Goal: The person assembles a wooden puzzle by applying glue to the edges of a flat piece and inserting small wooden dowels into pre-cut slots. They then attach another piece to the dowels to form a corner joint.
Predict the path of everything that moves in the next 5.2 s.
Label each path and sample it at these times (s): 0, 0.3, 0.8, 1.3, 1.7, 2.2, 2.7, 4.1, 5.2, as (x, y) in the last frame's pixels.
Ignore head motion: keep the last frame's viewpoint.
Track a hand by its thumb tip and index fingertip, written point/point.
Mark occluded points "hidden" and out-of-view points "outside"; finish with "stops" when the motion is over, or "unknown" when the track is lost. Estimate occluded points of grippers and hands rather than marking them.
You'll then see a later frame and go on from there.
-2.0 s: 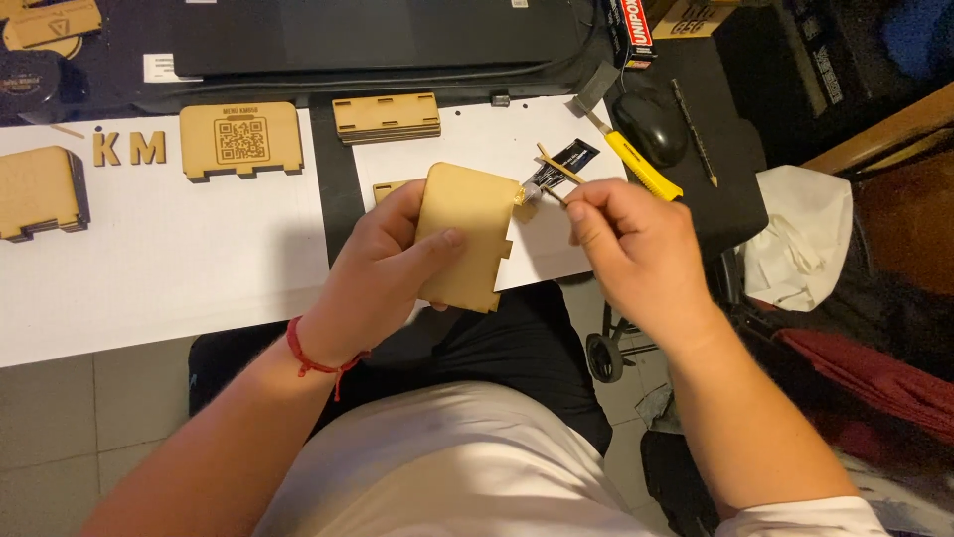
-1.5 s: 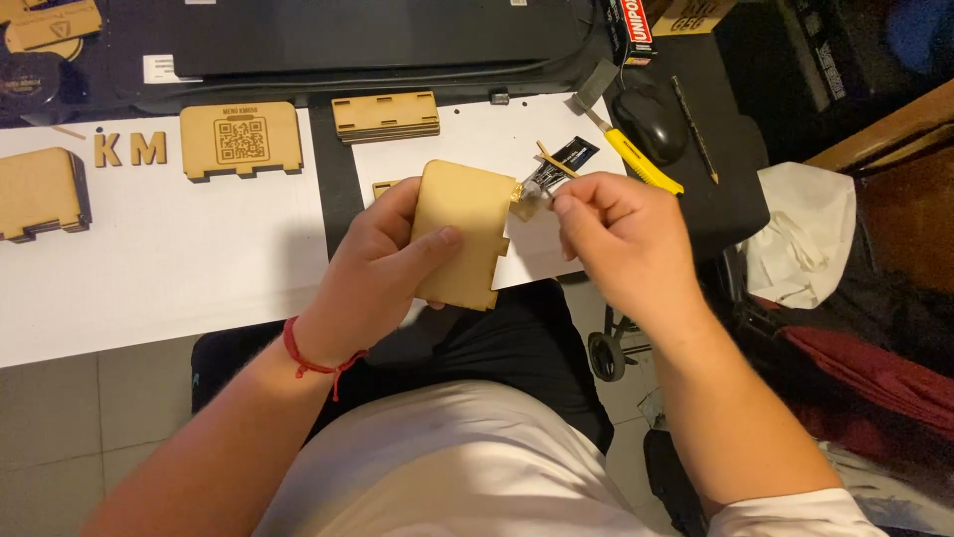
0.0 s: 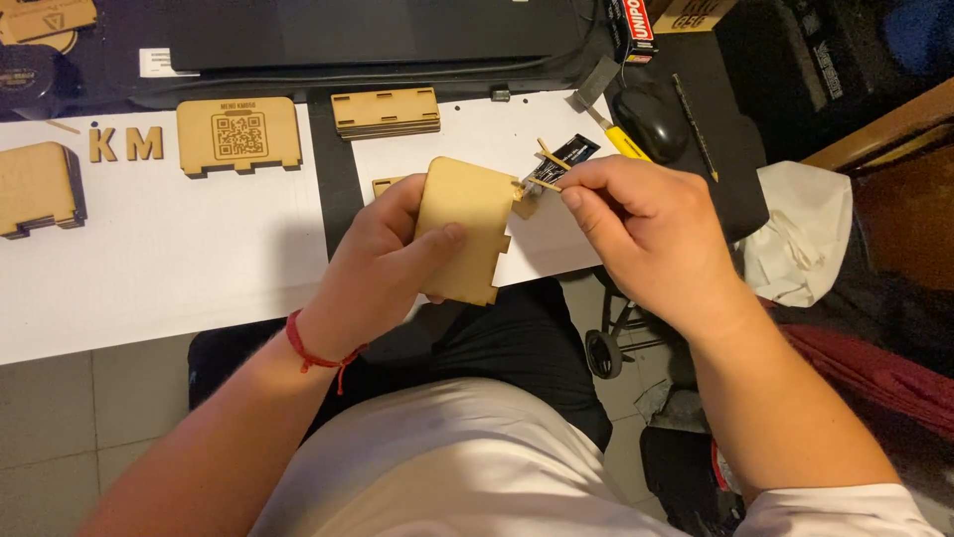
wooden panel with QR code and tabs: (464, 230) (467, 230) (457, 226) (447, 231) (451, 241) (455, 254) (457, 254) (489, 215) (495, 218)
thin wooden glue applicator stick: (547, 185) (549, 181) (554, 178) (554, 203) (541, 209) (531, 215) (545, 220) (548, 240) (557, 231)
left hand: (456, 225)/(465, 194) (464, 226)/(475, 205) (453, 224)/(462, 201) (440, 226)/(450, 204) (448, 239)/(457, 206) (455, 255)/(465, 221) (451, 254)/(462, 229) (479, 221)/(489, 195) (484, 222)/(495, 203)
right hand: (578, 182)/(558, 188) (577, 185)/(570, 189) (576, 182)/(574, 187) (576, 210)/(568, 216) (566, 217)/(560, 220) (554, 223)/(549, 218) (571, 225)/(560, 230) (572, 247)/(570, 249) (586, 237)/(581, 240)

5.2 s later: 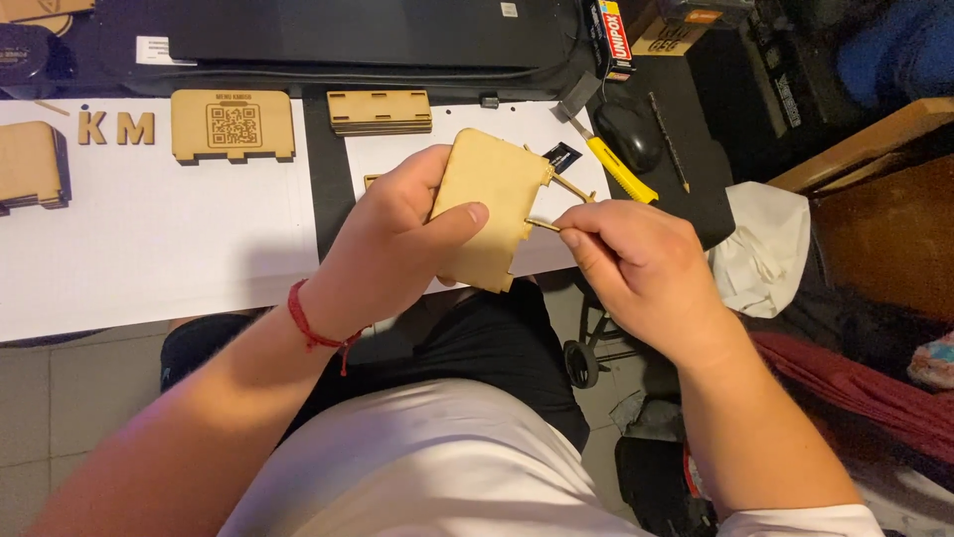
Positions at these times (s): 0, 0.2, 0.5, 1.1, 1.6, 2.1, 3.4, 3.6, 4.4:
wooden panel with QR code and tabs: (487, 209) (489, 210) (491, 211) (499, 189) (507, 181) (511, 183) (516, 190) (514, 190) (504, 190)
thin wooden glue applicator stick: (544, 225) (540, 248) (545, 233) (544, 254) (557, 258) (553, 265) (548, 284) (554, 266) (543, 277)
left hand: (477, 212)/(487, 197) (477, 212)/(487, 201) (477, 214)/(491, 198) (490, 186)/(499, 173) (498, 180)/(510, 161) (496, 185)/(500, 178) (506, 190)/(514, 171) (505, 191)/(515, 172) (495, 182)/(513, 169)
right hand: (571, 231)/(566, 235) (564, 250)/(557, 250) (570, 236)/(563, 240) (567, 259)/(559, 256) (579, 263)/(576, 259) (579, 271)/(572, 271) (573, 289)/(565, 286) (582, 276)/(574, 275) (561, 277)/(547, 285)

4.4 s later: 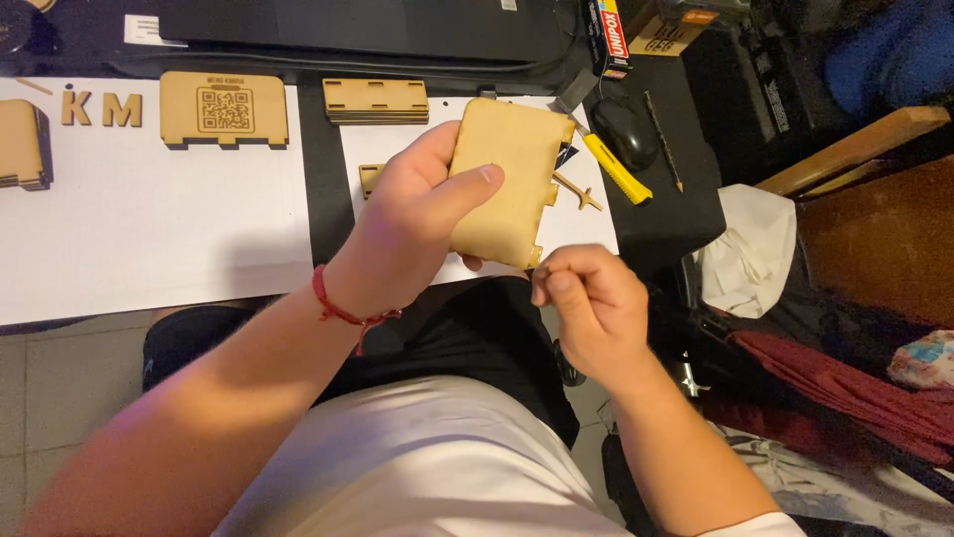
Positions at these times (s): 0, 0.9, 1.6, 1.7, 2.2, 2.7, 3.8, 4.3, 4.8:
wooden panel with QR code and tabs: (505, 182) (427, 164) (426, 163) (427, 163) (428, 165) (428, 164) (469, 245) (489, 235) (493, 229)
thin wooden glue applicator stick: (541, 272) (503, 212) (512, 215) (528, 206) (505, 210) (512, 205) (602, 269) (558, 260) (548, 261)
left hand: (497, 173)/(514, 161) (417, 149)/(424, 140) (414, 152)/(425, 145) (415, 152)/(426, 145) (417, 150)/(425, 141) (414, 150)/(425, 142) (400, 301)/(452, 238) (468, 250)/(452, 170) (473, 247)/(457, 151)
right hand: (560, 272)/(545, 280) (520, 218)/(515, 216) (526, 217)/(513, 228) (542, 212)/(532, 224) (520, 219)/(517, 215) (526, 209)/(512, 211) (614, 280)/(602, 284) (583, 275)/(580, 270) (567, 270)/(572, 267)

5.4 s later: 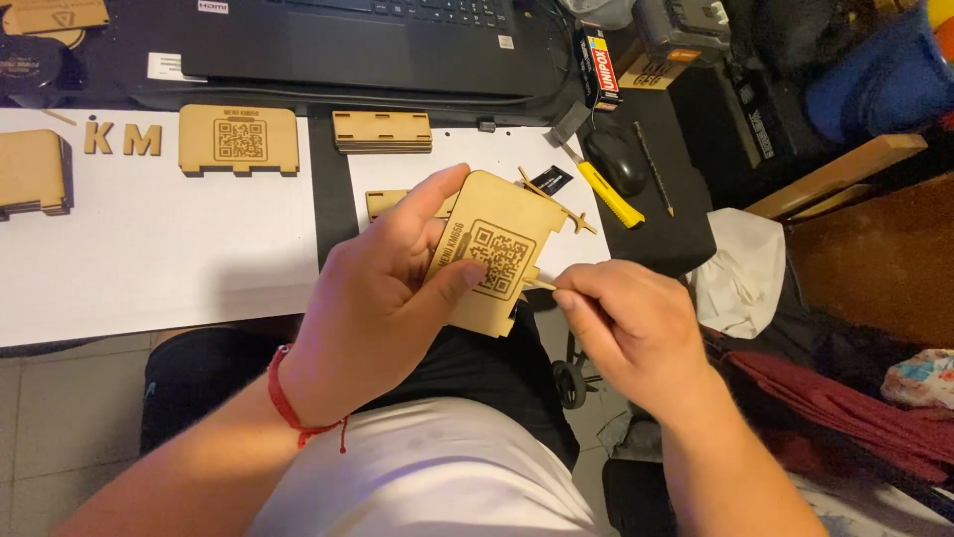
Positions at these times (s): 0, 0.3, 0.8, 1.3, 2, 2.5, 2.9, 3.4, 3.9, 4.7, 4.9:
wooden panel with QR code and tabs: (493, 254) (494, 255) (499, 257) (505, 258) (492, 218) (548, 126) (571, 150) (575, 157) (568, 146) (573, 159) (573, 158)
thin wooden glue applicator stick: (543, 285) (543, 291) (563, 276) (554, 283) (529, 244) (518, 227) (509, 224) (509, 227) (520, 234) stops
left hand: (473, 265)/(459, 172) (477, 264)/(460, 172) (483, 262)/(466, 170) (488, 262)/(474, 174) (465, 229)/(454, 145) (536, 120)/(526, 82) (562, 139)/(561, 115) (567, 146)/(559, 118) (561, 135)/(551, 107) (566, 148)/(558, 120) (563, 147)/(559, 120)
right hand: (566, 294)/(564, 297) (566, 297)/(565, 302) (588, 284)/(585, 289) (576, 286)/(578, 285) (598, 263)/(597, 266) (529, 239)/(527, 238) (522, 236)/(517, 240) (526, 240)/(519, 248) (539, 243)/(525, 253) (533, 241)/(525, 246) (535, 241)/(528, 243)

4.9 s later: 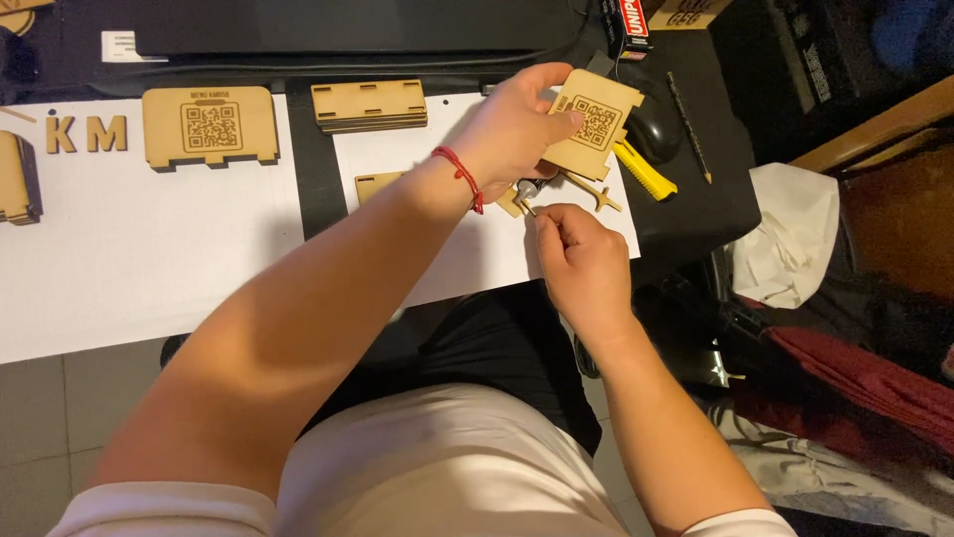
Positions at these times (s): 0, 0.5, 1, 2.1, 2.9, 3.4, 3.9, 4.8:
wooden panel with QR code and tabs: (590, 124) (591, 123) (590, 123) (590, 123) (584, 116) (476, 96) (442, 280) (445, 365)
thin wooden glue applicator stick: (528, 209) (525, 214) (525, 209) (524, 212) (539, 207) (619, 195) (600, 261) (597, 297)
left hand: (579, 112)/(574, 76) (579, 112)/(570, 75) (576, 112)/(568, 75) (578, 113)/(567, 75) (576, 105)/(565, 68) (462, 105)/(460, 20) (409, 307)/(406, 218) (407, 397)/(419, 278)
right hand: (547, 222)/(540, 225) (545, 229)/(537, 228) (545, 224)/(537, 224) (541, 223)/(536, 219) (555, 221)/(550, 216) (640, 201)/(626, 210) (647, 284)/(625, 288) (649, 322)/(633, 308)

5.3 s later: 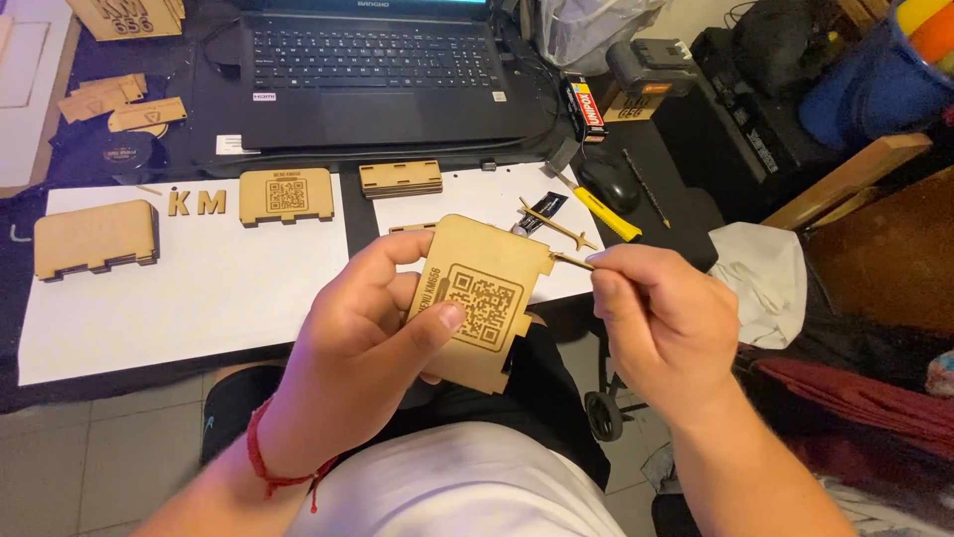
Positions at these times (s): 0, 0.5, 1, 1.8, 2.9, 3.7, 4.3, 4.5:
thin wooden glue applicator stick: (574, 263) (567, 272) (573, 278) (580, 277) (573, 270) (573, 268) (569, 276) (572, 285)
right hand: (608, 271)/(597, 267) (599, 283)/(593, 278) (608, 286)/(599, 285) (614, 285)/(608, 287) (605, 273)/(595, 281) (604, 275)/(598, 275) (602, 284)/(594, 288) (607, 295)/(601, 293)

